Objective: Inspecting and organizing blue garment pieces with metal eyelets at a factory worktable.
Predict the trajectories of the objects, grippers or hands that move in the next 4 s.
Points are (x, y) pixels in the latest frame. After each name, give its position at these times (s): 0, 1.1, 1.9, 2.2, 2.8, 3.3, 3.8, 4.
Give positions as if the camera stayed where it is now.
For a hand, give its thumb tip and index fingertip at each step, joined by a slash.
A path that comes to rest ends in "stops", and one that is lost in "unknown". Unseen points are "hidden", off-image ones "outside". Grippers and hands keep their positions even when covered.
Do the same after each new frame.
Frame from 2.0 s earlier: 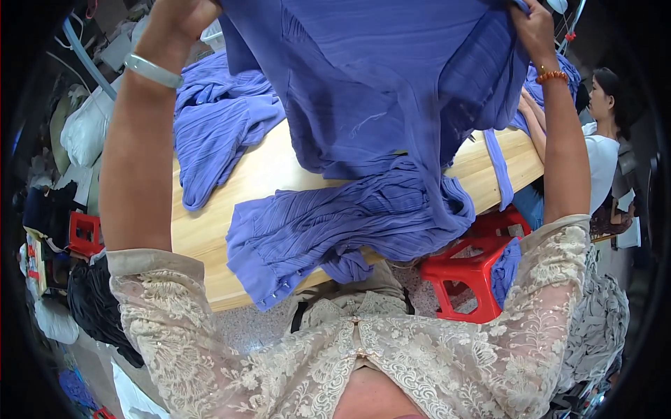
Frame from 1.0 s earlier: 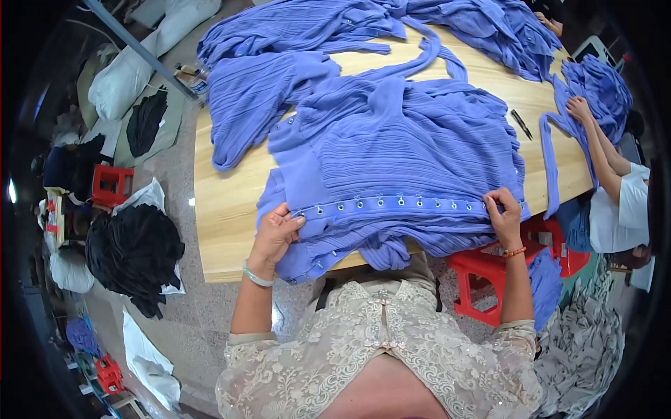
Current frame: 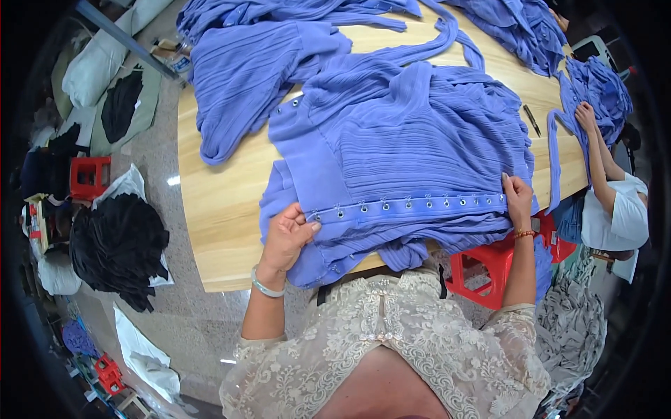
blue ribbed garment piece with eyelets: (409, 152) (467, 169) (509, 133) (513, 65) (577, 58) (565, 93) (628, 116) (558, 161)
blue ribbed garment piece with hooks: (398, 136) (432, 128) (486, 106) (480, 15) outside outside hidden (376, 36)
left hand: (319, 224)/(317, 204) (325, 205)/(322, 194) (418, 106)/(422, 92) outside unknown
right hand: (504, 175)/(504, 189) (493, 188)/(500, 182) (627, 155)/(606, 119) (627, 109)/(629, 92) unknown

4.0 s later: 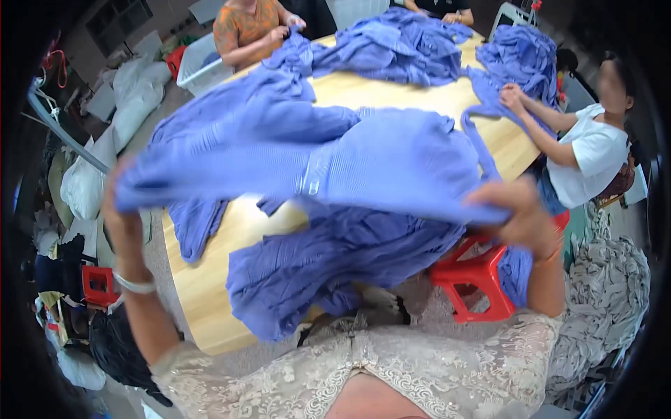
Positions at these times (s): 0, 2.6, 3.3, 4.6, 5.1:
blue ribbed garment piece with eyelets: (404, 162) (371, 211) (386, 196) (374, 199) (385, 192)
blue ribbed garment piece with hooks: (236, 152) (268, 218) (260, 218) (254, 224) (259, 224)
left hand: (128, 180)/(136, 159) (333, 321)/(338, 315) (306, 276)/(318, 274) (306, 272)/(304, 268) (314, 279)/(315, 278)
right hand: (488, 218)/(476, 200) (485, 414)/(473, 389) (331, 266)/(328, 261) (327, 268)/(321, 264) (335, 223)/(330, 218)

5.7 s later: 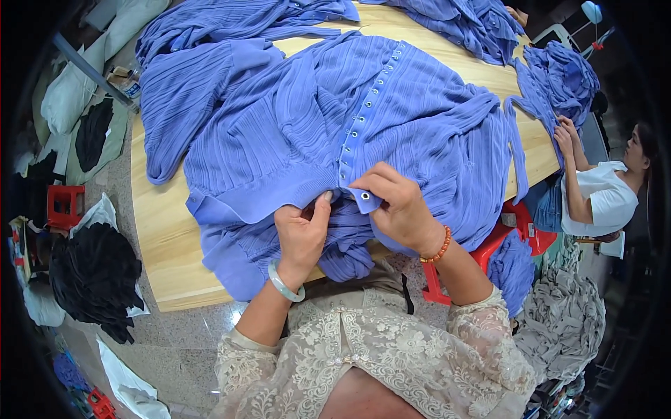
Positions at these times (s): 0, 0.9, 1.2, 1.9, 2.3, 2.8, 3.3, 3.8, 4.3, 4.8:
blue ribbed garment piece with eyelets: (435, 141) (435, 139) (432, 141) (429, 140) (427, 140) (432, 139) (438, 142) (445, 143) (450, 152) (451, 143)
blue ribbed garment piece with hooks: (278, 131) (274, 133) (270, 134) (271, 135) (273, 135) (277, 134) (282, 127) (294, 127) (311, 124) (308, 124)
left hand: (331, 194)/(333, 194) (324, 197)/(326, 194) (328, 199)/(331, 194) (326, 187)/(331, 190) (330, 197)/(332, 194) (343, 215)/(345, 213) (292, 174)/(302, 164) (332, 207)/(333, 201) (338, 221)/(334, 207) (303, 203)/(307, 178)
right hand: (369, 198)/(356, 184) (365, 196)/(354, 185) (360, 202)/(350, 194) (367, 215)/(346, 201) (366, 207)/(348, 197) (351, 188)/(350, 184) (367, 191)/(367, 172) (381, 215)/(362, 201) (375, 222)/(366, 211) (382, 197)/(390, 170)

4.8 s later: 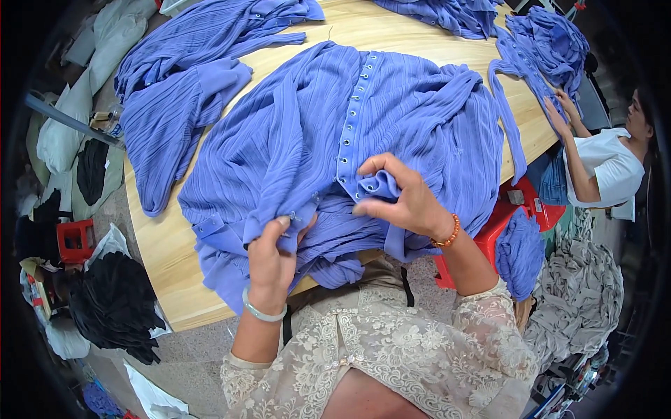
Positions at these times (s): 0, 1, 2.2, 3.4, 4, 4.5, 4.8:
blue ribbed garment piece with eyelets: (428, 136) (427, 139) (441, 133) (451, 132) (446, 126) (451, 126) (453, 128)
blue ribbed garment piece with hooks: (267, 147) (269, 149) (272, 136) (285, 132) (285, 126) stops
left hand: (284, 219)/(286, 193) (332, 195)/(328, 191) (301, 194)/(293, 175) (348, 164)/(349, 154) (309, 160)/(316, 153) (347, 130)/(348, 133) (339, 136)/(341, 136)
right hand: (362, 203)/(366, 174) (376, 204)/(361, 191) (393, 178)/(397, 163) (375, 176)/(373, 163) (386, 162)/(395, 144) (391, 147)/(378, 131) (384, 157)/(373, 135)

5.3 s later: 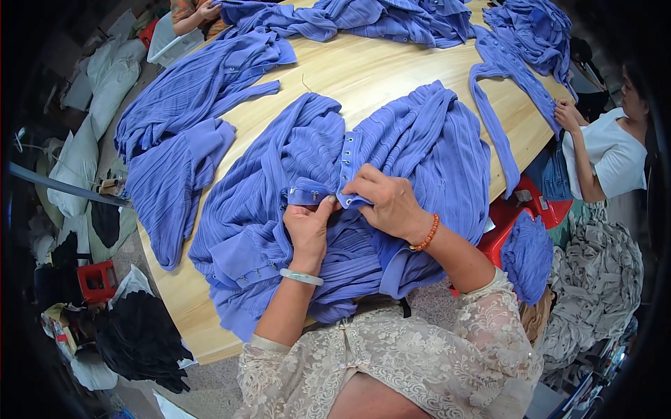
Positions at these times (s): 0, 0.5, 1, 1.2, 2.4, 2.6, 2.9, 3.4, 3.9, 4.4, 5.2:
left hand: (332, 195)/(325, 190) (327, 193)/(325, 197) (346, 207)/(339, 212) (341, 205)/(338, 200) (331, 196)/(329, 195) (333, 201)/(330, 196) (330, 202)/(329, 208) (328, 199)/(328, 203) (327, 203)/(325, 205) (333, 206)/(332, 206) (310, 201)/(316, 195)
right hand: (358, 205)/(350, 191) (361, 191)/(364, 170) (368, 207)/(361, 192) (373, 212)/(361, 195) (365, 209)/(347, 193) (359, 213)/(351, 194) (358, 215)/(344, 198) (354, 212)/(341, 193) (367, 217)/(349, 201) (363, 213)/(348, 199) (352, 203)/(341, 173)

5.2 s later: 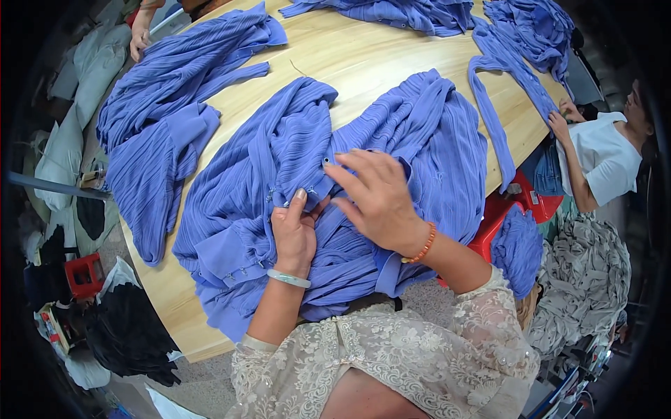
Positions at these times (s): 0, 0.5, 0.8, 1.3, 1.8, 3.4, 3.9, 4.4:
blue ribbed garment piece with eyelets: (425, 152) (424, 155) (424, 155) (426, 157) (433, 158) (496, 132) (436, 152) (225, 234)
blue ribbed garment piece with hooks: (257, 170) (256, 170) (255, 171) (254, 172) (252, 174) (258, 230) stops
left hand: (301, 192)/(308, 185) (324, 186)/(317, 182) (325, 191)/(323, 191) (323, 201)/(322, 188) (289, 154)/(301, 148) (132, 3)/outside unknown
right hand: (346, 195)/(336, 164) (346, 192)/(343, 182) (350, 197)/(346, 185) (354, 166)/(352, 159) (369, 154)/(371, 147) unknown

